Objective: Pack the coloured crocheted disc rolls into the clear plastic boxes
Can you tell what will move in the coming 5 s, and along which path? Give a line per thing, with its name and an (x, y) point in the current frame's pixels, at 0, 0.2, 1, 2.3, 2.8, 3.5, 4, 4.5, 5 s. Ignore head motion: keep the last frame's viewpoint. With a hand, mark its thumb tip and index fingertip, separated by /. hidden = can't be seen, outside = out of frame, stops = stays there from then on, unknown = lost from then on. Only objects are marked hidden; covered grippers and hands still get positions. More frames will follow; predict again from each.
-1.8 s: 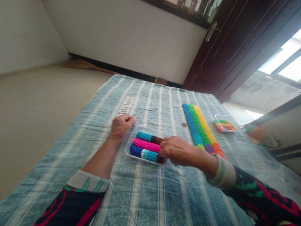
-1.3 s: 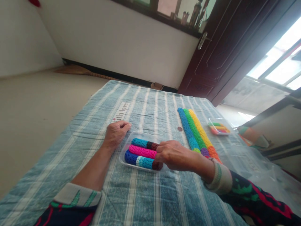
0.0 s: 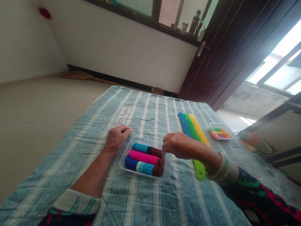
right hand: (169, 149)/(168, 156) (166, 151)/(167, 158) (164, 156)/(165, 160) (171, 179)/(169, 186) (170, 179)/(169, 185) (168, 180)/(166, 184) (165, 179)/(163, 182) (169, 179)/(167, 184) (168, 178)/(165, 182)

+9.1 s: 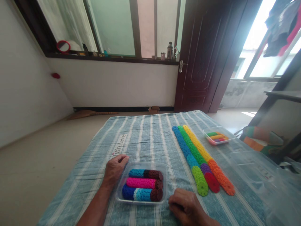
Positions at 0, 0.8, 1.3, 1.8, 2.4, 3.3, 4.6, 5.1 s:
left hand: (129, 157)/(129, 159) (129, 158)/(129, 159) (128, 157)/(129, 159) (128, 157)/(128, 159) (128, 157)/(128, 159) (128, 157)/(129, 159) (137, 166)/(137, 170) (138, 165)/(139, 168)

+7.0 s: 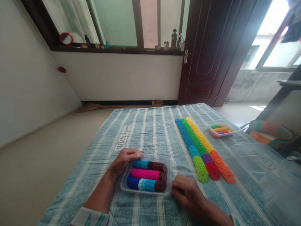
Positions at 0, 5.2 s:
clear plastic box of blue, pink and brown disc rolls: (147, 175) (204, 119)
right hand: (173, 189)/(172, 196) (207, 125)/(206, 122)

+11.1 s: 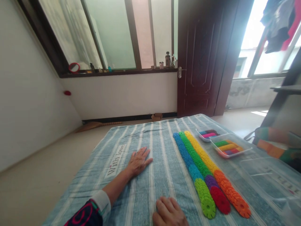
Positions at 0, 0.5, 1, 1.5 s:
left hand: (151, 158)/(149, 150) (147, 183)/(146, 169) (145, 191)/(143, 176) (110, 199)/(110, 184)
right hand: (160, 212)/(154, 220) (155, 216)/(155, 223) (159, 223)/outside (160, 222)/outside

